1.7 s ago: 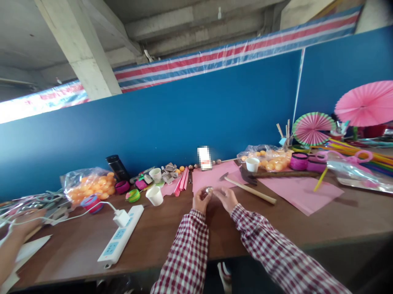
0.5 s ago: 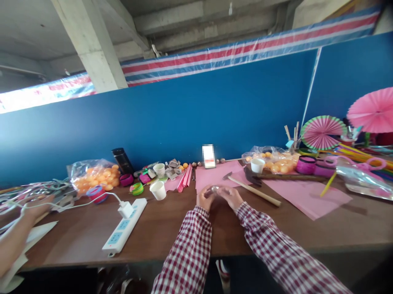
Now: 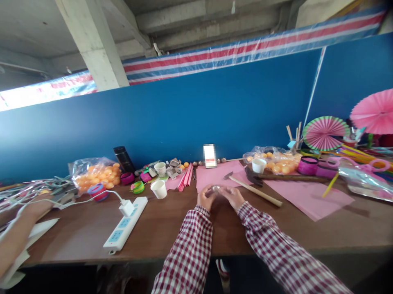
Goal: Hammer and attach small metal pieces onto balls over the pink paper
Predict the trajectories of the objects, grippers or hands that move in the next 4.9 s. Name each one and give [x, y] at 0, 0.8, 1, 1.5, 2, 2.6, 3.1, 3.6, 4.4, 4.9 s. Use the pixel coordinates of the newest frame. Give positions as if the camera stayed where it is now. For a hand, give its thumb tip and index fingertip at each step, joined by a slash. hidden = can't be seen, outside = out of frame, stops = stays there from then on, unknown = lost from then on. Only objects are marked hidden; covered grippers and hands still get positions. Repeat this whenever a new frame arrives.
left hand: [218, 193]/[214, 184] [219, 193]/[215, 185] [219, 193]/[215, 185] [219, 193]/[214, 185] [219, 193]/[215, 185] [219, 193]/[215, 185] [216, 190]/[214, 185] [214, 189]/[215, 185] [210, 187]/[210, 183] [211, 186]/[212, 184]
right hand: [221, 190]/[218, 191] [221, 189]/[218, 191] [221, 189]/[219, 192] [220, 191]/[220, 188] [220, 190]/[218, 186] [222, 188]/[219, 186] [220, 189]/[217, 186] [218, 191]/[217, 186] [238, 188]/[236, 190] [237, 188]/[236, 190]

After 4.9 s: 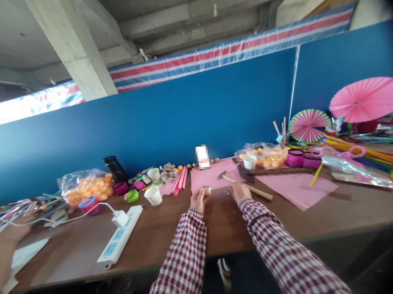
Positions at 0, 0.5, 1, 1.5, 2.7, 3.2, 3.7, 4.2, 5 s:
left hand: [204, 188]/[205, 185] [205, 189]/[204, 185] [205, 189]/[205, 186] [210, 191]/[207, 185] [212, 194]/[207, 185] stops
right hand: [230, 187]/[229, 189] [220, 187]/[218, 187] [215, 188]/[213, 189] [214, 190]/[214, 190] [213, 192]/[211, 192] [213, 191]/[211, 192] [212, 192]/[211, 193] [212, 192]/[211, 187] [212, 193]/[211, 187]

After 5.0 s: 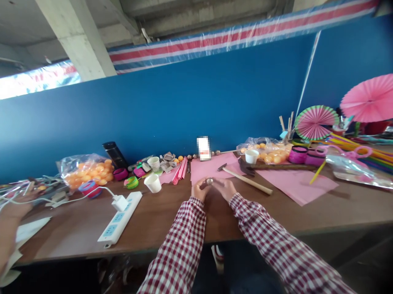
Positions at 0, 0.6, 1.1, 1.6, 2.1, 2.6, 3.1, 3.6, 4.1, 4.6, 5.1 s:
small ball with metal studs: [209, 181] [210, 181] [206, 180] [205, 179] [204, 179] [203, 179] [203, 180] [202, 180] [201, 181] [201, 180] [205, 180]
hammer with wooden handle: [244, 180] [244, 180] [244, 180] [244, 178] [237, 173] [235, 175] [235, 178] [233, 178] [234, 178] [235, 178] [248, 177]
left hand: [212, 186]/[209, 177] [212, 185]/[209, 177] [206, 179]/[205, 175] [210, 182]/[204, 175] [207, 180]/[204, 175] [206, 179]/[204, 176] [207, 180]/[204, 176] [206, 182]/[201, 176] [206, 181]/[200, 175] [206, 181]/[200, 176] [209, 181]/[205, 177]
right hand: [213, 183]/[211, 178] [214, 182]/[213, 178] [227, 177]/[225, 172] [244, 178]/[243, 178] [237, 176]/[234, 168] [237, 178]/[231, 170] [236, 179]/[230, 172] [235, 180]/[229, 173] [236, 179]/[230, 172] [235, 180]/[231, 172] [246, 177]/[244, 176]

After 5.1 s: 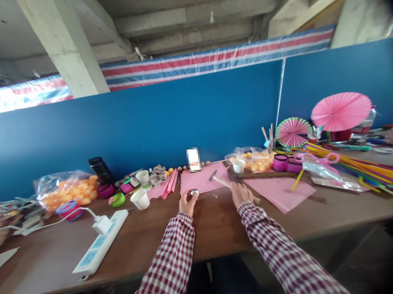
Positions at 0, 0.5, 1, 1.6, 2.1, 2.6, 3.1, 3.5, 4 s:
right hand: [233, 187]/[232, 186] [233, 187]/[231, 186] [215, 196]/[218, 197] [207, 189]/[206, 189] [207, 192]/[207, 192] [207, 192]/[207, 192] [208, 192]/[208, 191] [208, 192]/[207, 192] [205, 195]/[205, 196]

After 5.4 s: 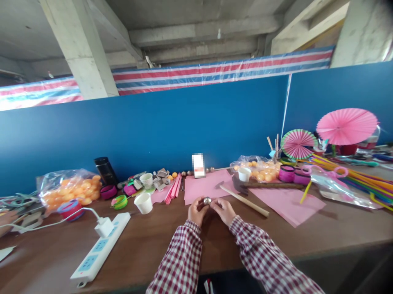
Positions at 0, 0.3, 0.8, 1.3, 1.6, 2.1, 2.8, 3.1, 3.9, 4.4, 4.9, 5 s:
small ball with metal studs: [207, 201] [207, 201] [208, 202] [208, 203] [208, 202] [208, 203] [204, 202] [201, 201] stops
hammer with wooden handle: [242, 199] [242, 199] [242, 199] [242, 199] [242, 199] [242, 199] [242, 199] [242, 198] [235, 193] stops
left hand: [209, 206]/[205, 198] [209, 207]/[206, 198] [210, 207]/[207, 198] [211, 208]/[207, 199] [210, 208]/[207, 199] [210, 207]/[207, 198] [204, 201]/[202, 197] [207, 204]/[201, 195] [203, 203]/[198, 195] stops
right hand: [212, 204]/[211, 206] [212, 204]/[212, 208] [212, 204]/[213, 206] [212, 205]/[209, 200] [212, 206]/[209, 200] [212, 204]/[210, 200] [215, 203]/[213, 198] [240, 201]/[239, 196] [237, 197]/[235, 189] stops

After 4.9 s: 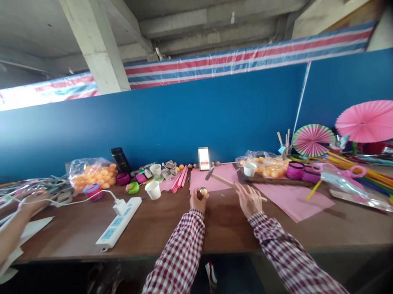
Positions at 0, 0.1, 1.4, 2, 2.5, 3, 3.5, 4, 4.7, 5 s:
hammer with wooden handle: [237, 188] [238, 187] [233, 189] [233, 190] [237, 188] [245, 192] stops
small metal piece: [223, 195] [223, 195] [223, 195] [223, 195] [223, 195] [223, 195] [223, 195] [221, 193] [217, 190] [214, 191]
right hand: [239, 191]/[235, 181] [239, 191]/[235, 181] [235, 193]/[229, 184] [235, 193]/[229, 184] [238, 192]/[235, 185] [243, 191]/[242, 192] [224, 194]/[223, 195] [226, 191]/[225, 194] [219, 189]/[216, 189] [216, 191]/[215, 190]

